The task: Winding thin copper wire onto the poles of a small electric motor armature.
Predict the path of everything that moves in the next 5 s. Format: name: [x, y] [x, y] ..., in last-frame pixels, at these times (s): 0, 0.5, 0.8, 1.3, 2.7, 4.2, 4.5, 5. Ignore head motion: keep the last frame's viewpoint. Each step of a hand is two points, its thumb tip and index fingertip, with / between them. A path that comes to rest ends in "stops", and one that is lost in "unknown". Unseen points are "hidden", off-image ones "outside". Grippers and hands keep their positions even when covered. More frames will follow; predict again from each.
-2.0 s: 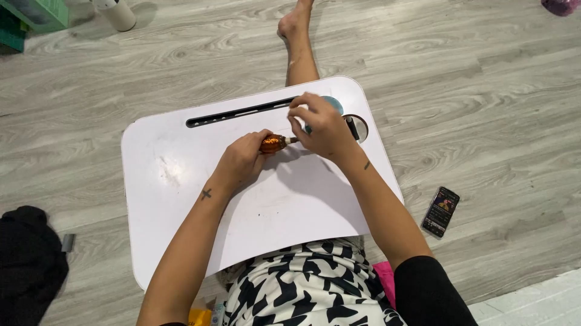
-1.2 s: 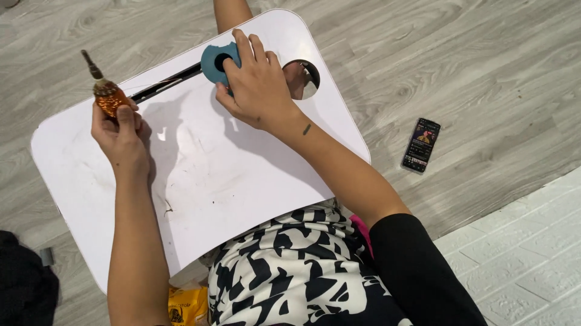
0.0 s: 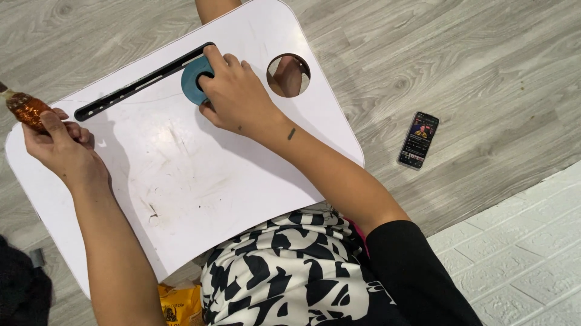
copper-wound motor armature: [30, 110] [48, 105] [32, 109] [21, 118] hidden [179, 166] [142, 148] [181, 169]
blue spool of copper wire: [201, 81] [202, 86] [190, 95] [169, 105] [249, 64] [109, 80] stops
left hand: [45, 110]/[50, 112] [62, 103]/[64, 100] [45, 106]/[53, 107] [35, 115]/[46, 123] outside [173, 183]/[156, 160] [142, 166]/[118, 150] [171, 178]/[155, 163]
right hand: [209, 99]/[216, 86] [213, 111]/[222, 97] [214, 121]/[217, 103] [170, 124]/[215, 108] [239, 53]/[290, 68] [183, 132]/[174, 138] [186, 171]/[190, 171] [188, 121]/[180, 122]

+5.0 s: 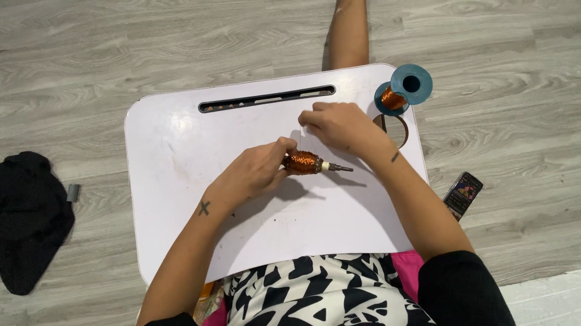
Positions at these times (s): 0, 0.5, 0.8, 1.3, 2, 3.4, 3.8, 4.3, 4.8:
copper-wound motor armature: [304, 163] [279, 135] [306, 158] [267, 118] [314, 156] [285, 129] [295, 147] [300, 159] [279, 127]
left hand: [286, 167]/[290, 151] [268, 140]/[273, 129] [295, 153]/[298, 151] [274, 129]/[260, 104] [305, 157]/[306, 154] [289, 146]/[285, 121] [286, 156]/[295, 134] [297, 165]/[299, 142] [291, 137]/[286, 117]
right hand: [311, 122]/[300, 119] [298, 144]/[300, 147] [317, 122]/[310, 124] [305, 137]/[299, 136] [305, 133]/[310, 129] [307, 129]/[298, 135] [303, 134]/[300, 135] [308, 130]/[305, 132] [302, 134]/[300, 131]

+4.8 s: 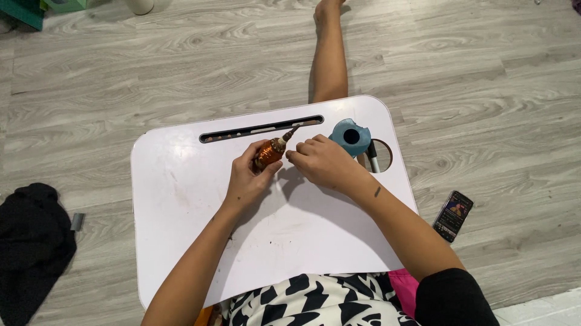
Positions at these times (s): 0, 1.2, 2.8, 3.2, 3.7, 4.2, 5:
copper-wound motor armature: [270, 153] [245, 138] [151, 122] [148, 121] [33, 115] [121, 127] [253, 145]
blue spool of copper wire: [349, 141] [344, 137] [369, 118] [367, 119] [367, 121] [376, 113] [374, 118]
left hand: [281, 162]/[276, 144] [259, 142]/[254, 131] [173, 120]/[152, 116] [168, 118]/[148, 115] [57, 107]/[42, 110] [3, 151]/[19, 150] [266, 156]/[263, 142]
right hand: [292, 159]/[290, 156] [337, 119]/[351, 141] [355, 111]/[374, 128] [355, 113]/[375, 128] [362, 99]/[378, 129] [369, 92]/[381, 132] [280, 160]/[273, 155]

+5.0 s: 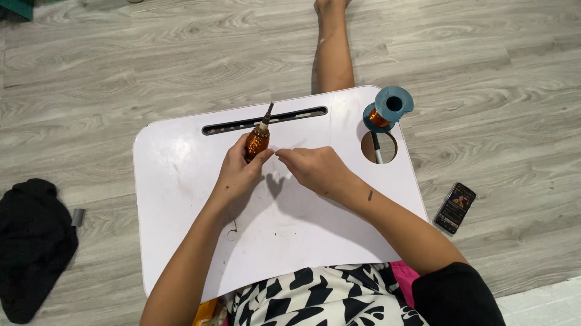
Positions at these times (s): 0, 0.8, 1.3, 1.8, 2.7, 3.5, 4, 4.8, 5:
copper-wound motor armature: [257, 142] [280, 165] [292, 176] [265, 151] [282, 178] [250, 145] [261, 149] [274, 160] [256, 143]
left hand: [271, 153]/[267, 139] [274, 177]/[281, 149] [288, 180]/[290, 158] [275, 161]/[263, 140] [289, 187]/[279, 159] [267, 151]/[248, 134] [272, 160]/[259, 138] [277, 164]/[267, 155] [265, 152]/[247, 135]
right hand: [284, 157]/[278, 152] [286, 158]/[282, 162] [299, 144]/[291, 145] [293, 162]/[289, 158] [288, 154]/[285, 155] [281, 161]/[272, 159] [283, 155]/[275, 157] [297, 152]/[290, 152] [285, 165]/[282, 165]

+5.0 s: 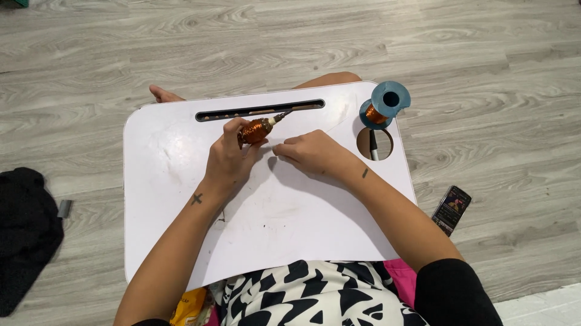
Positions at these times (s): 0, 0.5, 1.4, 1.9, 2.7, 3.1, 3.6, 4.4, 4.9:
copper-wound motor armature: [255, 130] [273, 148] [257, 136] [284, 174] [275, 165] [277, 169] [245, 138] [174, 102] [70, 113]
blue spool of copper wire: [382, 106] [382, 106] [382, 106] [382, 106] [382, 106] [382, 106] [310, 130] [331, 122] [370, 105]
left hand: [263, 140]/[247, 122] [270, 155]/[271, 136] [261, 149]/[251, 127] [281, 184]/[278, 166] [269, 173]/[268, 155] [275, 172]/[275, 161] [261, 146]/[250, 121] [177, 100]/[179, 97] [82, 108]/[77, 103]
right hand: [283, 154]/[280, 154] [286, 146]/[281, 144] [279, 157]/[276, 153] [286, 144]/[287, 149] [282, 144]/[273, 145] [287, 140]/[277, 144] [303, 116]/[310, 127] [326, 102]/[338, 125] [365, 84]/[379, 114]

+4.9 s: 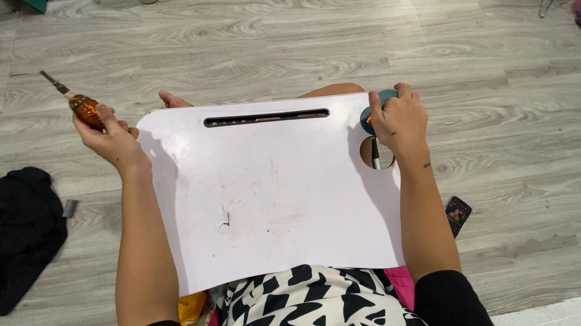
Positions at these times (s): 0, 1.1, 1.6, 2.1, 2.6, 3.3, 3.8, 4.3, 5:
copper-wound motor armature: [87, 110] [267, 143] [296, 178] [259, 139] [292, 176] [239, 124] [236, 120] [234, 116] [242, 121]
left hand: [99, 106]/[94, 101] [273, 156]/[267, 131] [290, 183]/[290, 167] [256, 149]/[251, 127] [288, 174]/[293, 161] [253, 127]/[244, 108] [251, 123]/[246, 114] [248, 117]/[247, 117] [254, 122]/[254, 121]
right hand: [373, 92]/[385, 122] [283, 154]/[279, 152] [304, 146]/[298, 149] [285, 167]/[282, 166] [297, 137]/[291, 137] [318, 129]/[305, 122] [339, 309]/[404, 321] [387, 280]/outside [354, 281]/[400, 308]

